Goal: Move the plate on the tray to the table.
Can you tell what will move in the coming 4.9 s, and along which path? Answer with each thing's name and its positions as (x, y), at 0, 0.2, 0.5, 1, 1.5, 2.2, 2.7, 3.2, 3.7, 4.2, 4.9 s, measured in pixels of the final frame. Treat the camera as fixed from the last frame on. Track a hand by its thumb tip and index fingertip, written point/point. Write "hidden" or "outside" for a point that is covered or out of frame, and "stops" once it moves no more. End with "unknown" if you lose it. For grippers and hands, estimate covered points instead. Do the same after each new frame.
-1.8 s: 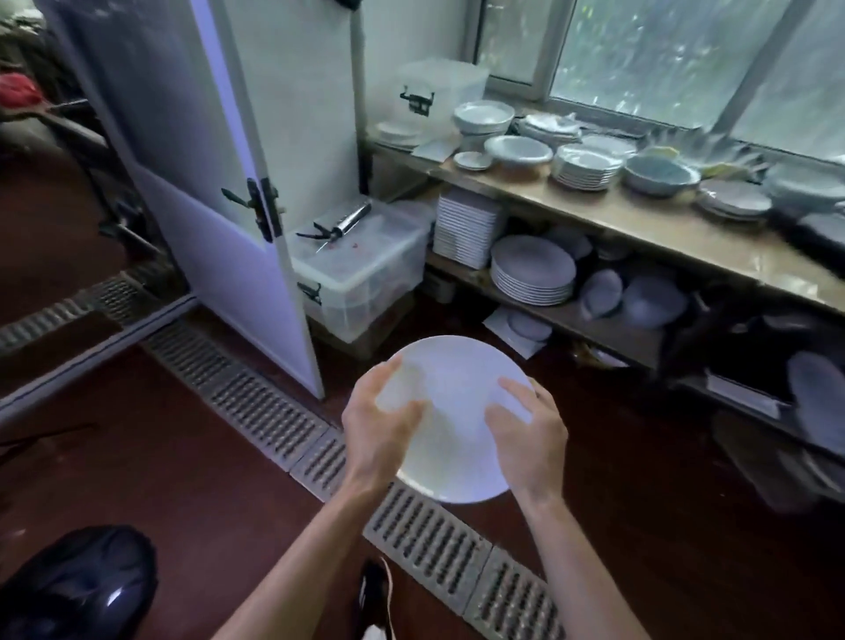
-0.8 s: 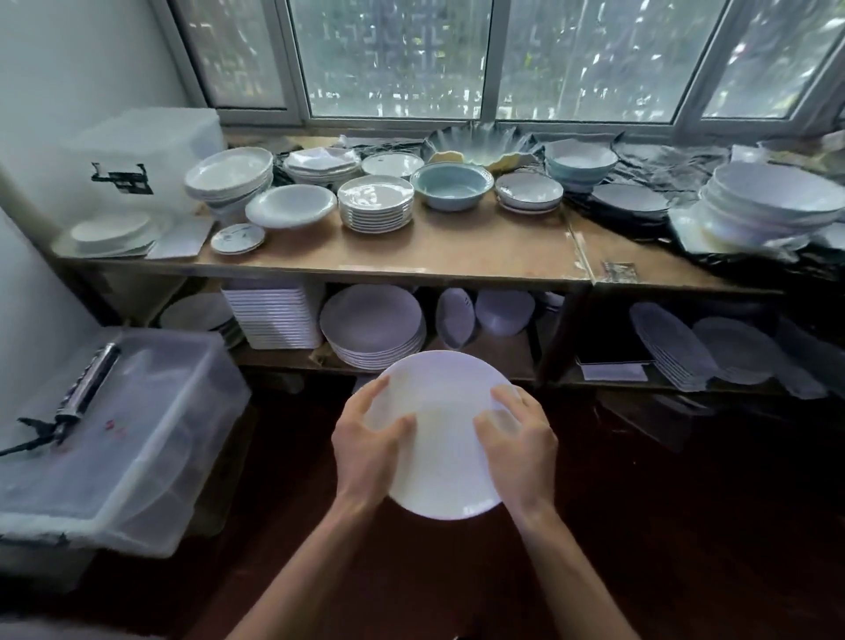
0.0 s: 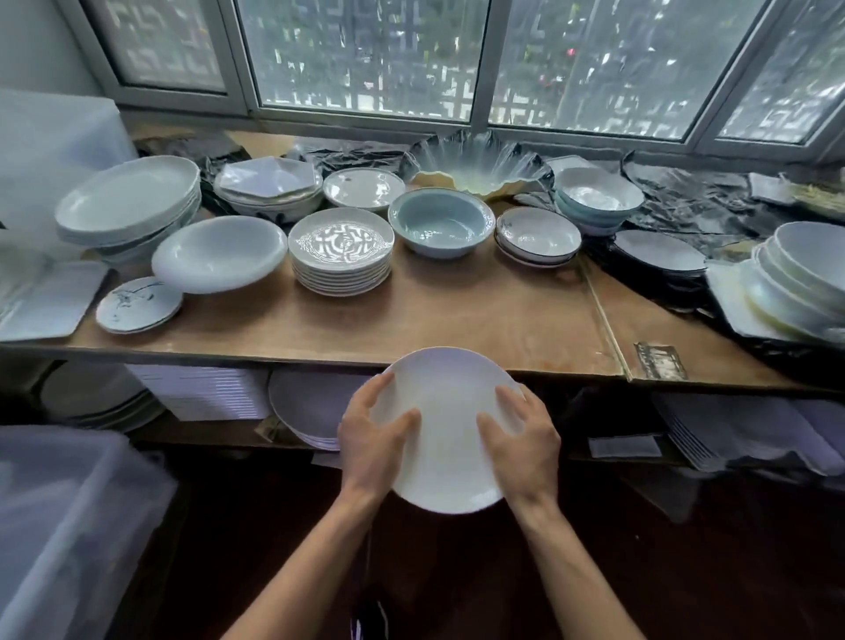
small stack of white plates: (446, 429) (444, 367) (460, 309) (468, 282) (460, 290) (462, 288) (462, 288) hidden hidden hidden hidden
left hand: (415, 413)/(392, 372) (416, 361)/(397, 324) (435, 310)/(422, 281) (445, 291)/(435, 268) (440, 298)/(430, 279) (473, 283)/(478, 274) (628, 375)/(635, 376) outside unknown
right hand: (482, 415)/(498, 386) (475, 363)/(492, 341) (484, 315)/(497, 299) (484, 297)/(492, 283) (477, 304)/(485, 293) (507, 306)/(513, 299) (651, 427)/(669, 424) outside unknown

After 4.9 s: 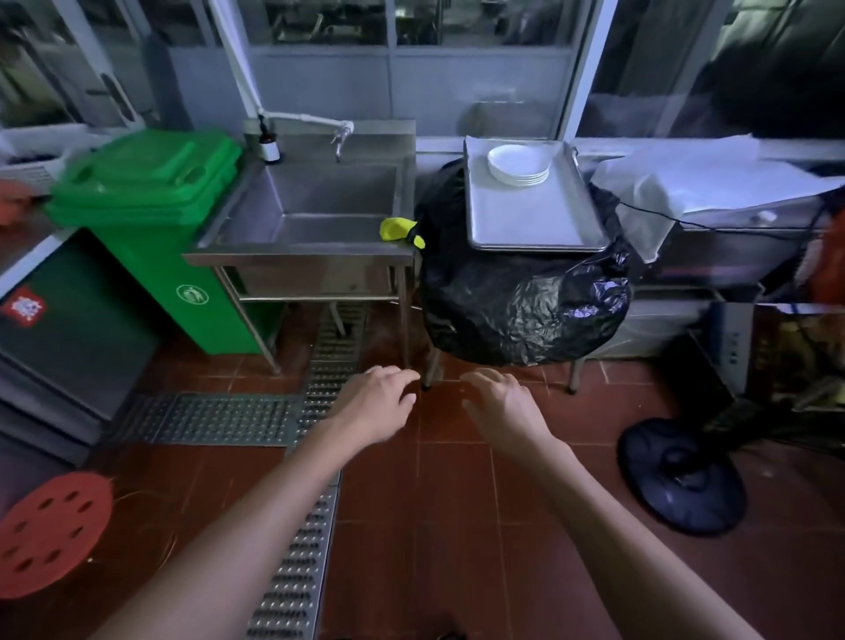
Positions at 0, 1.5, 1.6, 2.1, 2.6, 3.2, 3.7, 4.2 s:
small stack of white plates: (519, 161) (519, 161) (519, 161) (519, 161) (518, 162) (519, 168) (519, 172) (542, 170)
left hand: (415, 390)/(417, 370) (498, 174)/(498, 170) (501, 166)/(499, 162) (496, 158)/(483, 153) (505, 159)/(493, 149) (507, 162)/(495, 154) (505, 166)/(495, 155) (525, 165)/(518, 150)
right hand: (469, 402)/(461, 379) (533, 175)/(534, 167) (538, 169)/(539, 161) (537, 162)/(546, 155) (536, 161)/(546, 152) (537, 165)/(549, 159) (537, 169)/(550, 162) (559, 169)/(567, 160)

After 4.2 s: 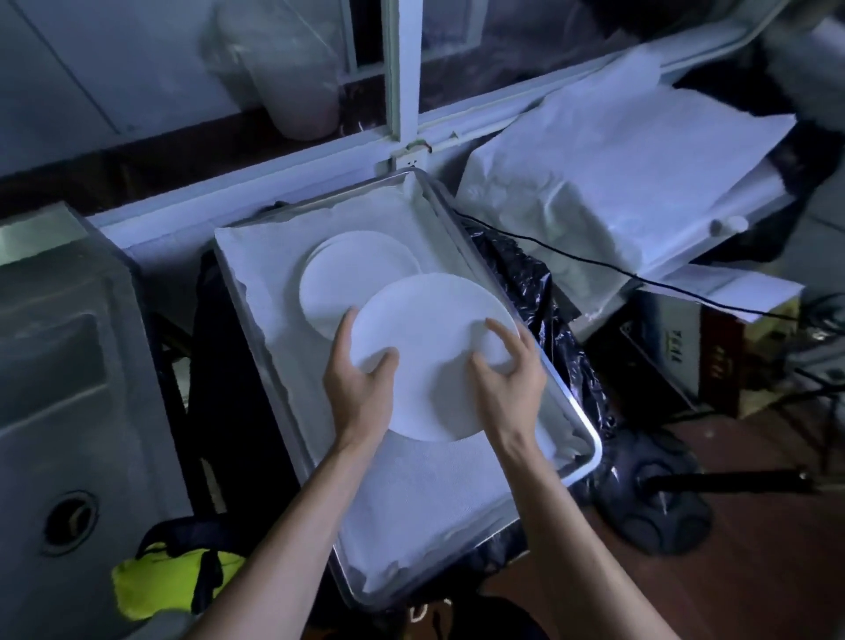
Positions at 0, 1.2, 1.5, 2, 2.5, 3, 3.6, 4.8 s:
small stack of white plates: (433, 356) outside outside hidden hidden hidden hidden hidden
left hand: (390, 352)/(356, 310) outside outside unknown
right hand: (473, 354)/(481, 322) outside unknown

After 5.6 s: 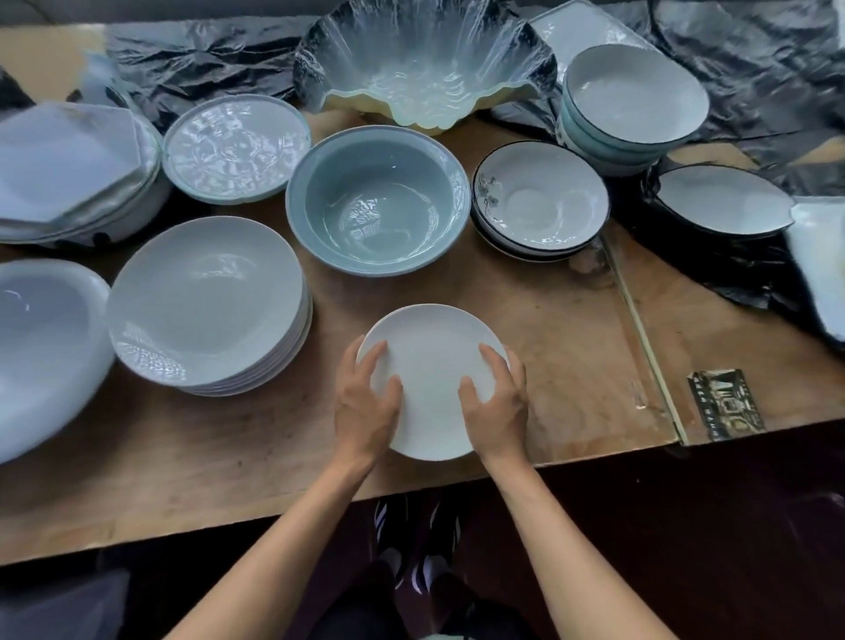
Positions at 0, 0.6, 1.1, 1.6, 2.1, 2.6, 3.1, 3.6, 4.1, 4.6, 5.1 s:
left hand: (394, 379)/(387, 346) (561, 419)/(577, 401) outside unknown
right hand: (467, 381)/(480, 349) (605, 466)/(611, 442) outside unknown

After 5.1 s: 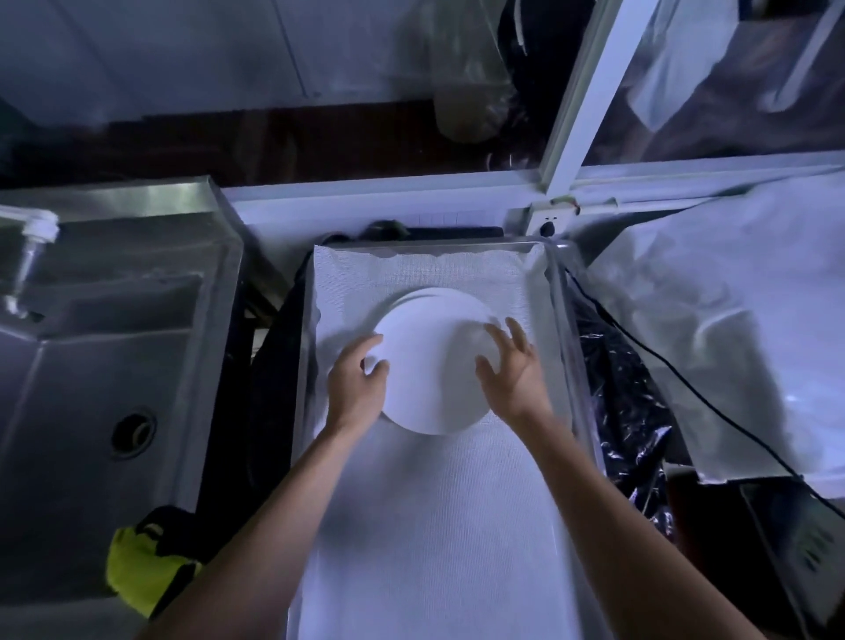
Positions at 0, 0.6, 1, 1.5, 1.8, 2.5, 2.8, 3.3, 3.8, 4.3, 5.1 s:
small stack of white plates: (436, 362) (434, 378) (443, 421) (578, 618) outside hidden hidden hidden hidden hidden hidden
left hand: (381, 364)/(383, 339) (390, 379)/(392, 347) (400, 400)/(403, 363) (531, 552)/(552, 505) outside unknown
right hand: (482, 359)/(490, 324) (477, 372)/(488, 338) (492, 420)/(505, 383) outside/(674, 636) outside unknown

